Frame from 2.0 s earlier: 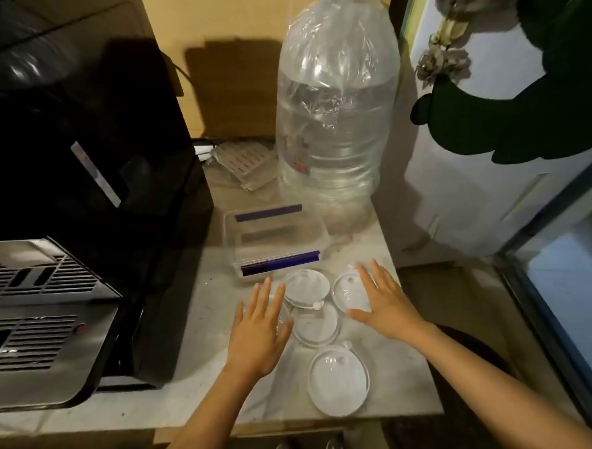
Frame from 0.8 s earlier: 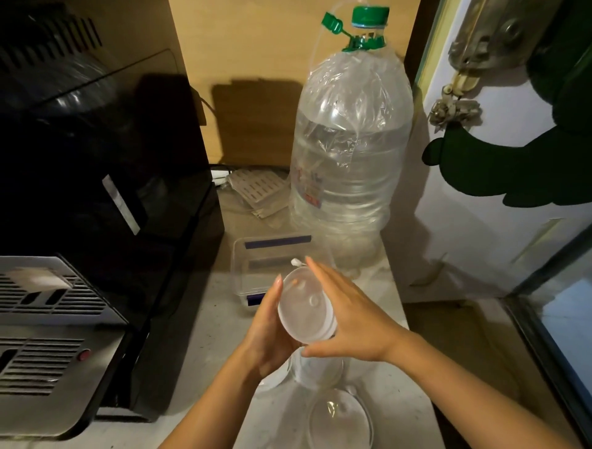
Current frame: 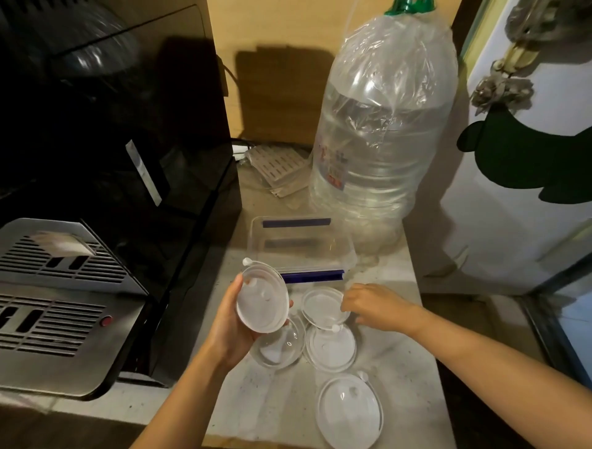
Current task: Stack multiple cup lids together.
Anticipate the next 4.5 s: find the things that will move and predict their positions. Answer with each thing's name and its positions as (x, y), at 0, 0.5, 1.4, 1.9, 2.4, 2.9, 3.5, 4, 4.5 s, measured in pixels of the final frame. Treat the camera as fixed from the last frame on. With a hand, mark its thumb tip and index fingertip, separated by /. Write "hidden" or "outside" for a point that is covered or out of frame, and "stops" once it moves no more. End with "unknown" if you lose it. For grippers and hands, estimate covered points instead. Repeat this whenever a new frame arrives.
white plastic cup lid: (262, 298) (269, 289) (281, 261) (288, 277) (276, 289) (263, 311) (281, 325) (290, 313) (309, 317)
white plastic cup lid: (326, 307) (328, 290) (294, 261) (296, 277) (283, 289) (269, 311) (288, 325) (297, 313) (315, 318)
white plastic cup lid: (350, 412) (350, 412) (350, 412) (350, 412) (350, 412) (350, 412) (350, 414) (366, 334) (326, 320)
left hand: (251, 274)/(280, 272) (261, 276)/(281, 266) (314, 287)/(308, 247) (322, 305)/(311, 244) (312, 316)/(305, 257) (291, 339)/(281, 272) (300, 345)/(299, 290) (302, 324)/(309, 275) (309, 313)/(347, 296)
right hand: (359, 314)/(344, 307) (345, 299)/(347, 297) (278, 267)/(289, 276) (284, 291)/(290, 296) (282, 280)/(287, 300) (336, 358)/(343, 327) (366, 394)/(378, 401) (383, 303)/(388, 309) (325, 267)/(329, 268)

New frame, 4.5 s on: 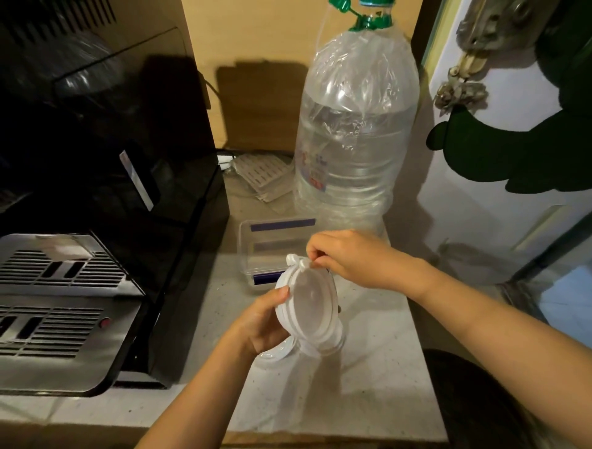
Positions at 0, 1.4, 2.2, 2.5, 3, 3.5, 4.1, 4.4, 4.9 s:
white plastic cup lid: (296, 302) (216, 303) (259, 294) (266, 298) (266, 296) (257, 306) (257, 306) (258, 300) (264, 291)
white plastic cup lid: (302, 302) (221, 301) (264, 293) (270, 297) (270, 296) (261, 305) (260, 305) (261, 299) (267, 289)
white plastic cup lid: (326, 339) (326, 339) (326, 339) (326, 339) (326, 339) (318, 332) (315, 323) (318, 290) (292, 269)
white plastic cup lid: (311, 302) (220, 300) (261, 293) (268, 297) (276, 295) (269, 303) (267, 300) (267, 294) (268, 280)
white plastic cup lid: (275, 344) (269, 338) (277, 291) (281, 294) (280, 294) (269, 303) (269, 304) (270, 298) (275, 286)
left hand: (295, 295)/(330, 283) (224, 308)/(240, 279) (251, 279)/(281, 267) (264, 287)/(300, 271) (277, 300)/(301, 277) (265, 318)/(277, 289) (266, 316)/(277, 289) (266, 306)/(280, 285) (267, 291)/(288, 271)
right hand: (309, 258)/(313, 259) (253, 361)/(261, 308) (278, 324)/(246, 251) (288, 327)/(244, 269) (296, 326)/(262, 252) (314, 356)/(321, 298) (307, 342)/(321, 299) (304, 304)/(317, 266) (306, 248)/(273, 249)

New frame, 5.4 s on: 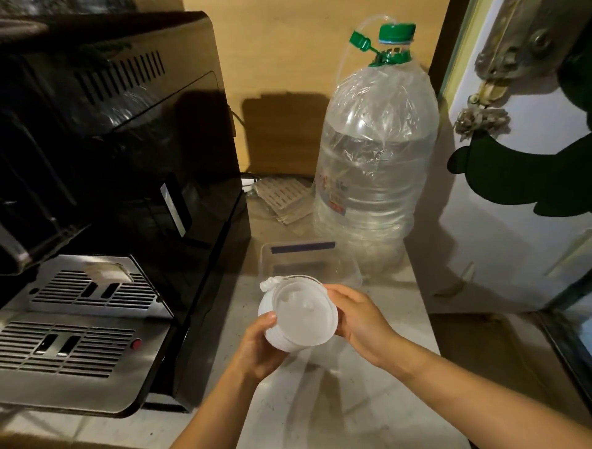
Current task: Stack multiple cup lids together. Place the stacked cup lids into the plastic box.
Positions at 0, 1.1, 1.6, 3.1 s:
white plastic cup lid: (284, 318) (295, 310) (290, 280) (311, 280)
white plastic cup lid: (287, 317) (298, 309) (294, 278) (311, 278)
white plastic cup lid: (304, 311) (309, 306) (303, 273) (312, 270)
white plastic cup lid: (290, 315) (302, 308) (296, 276) (311, 276)
white plastic cup lid: (294, 314) (305, 307) (300, 275) (311, 275)
left hand: (285, 322)/(304, 296) (315, 324)/(322, 296) (307, 280)/(310, 261) (300, 268)/(296, 268)
right hand: (325, 290)/(310, 288) (311, 289)/(302, 282) (309, 296)/(306, 246) (326, 273)/(320, 271)

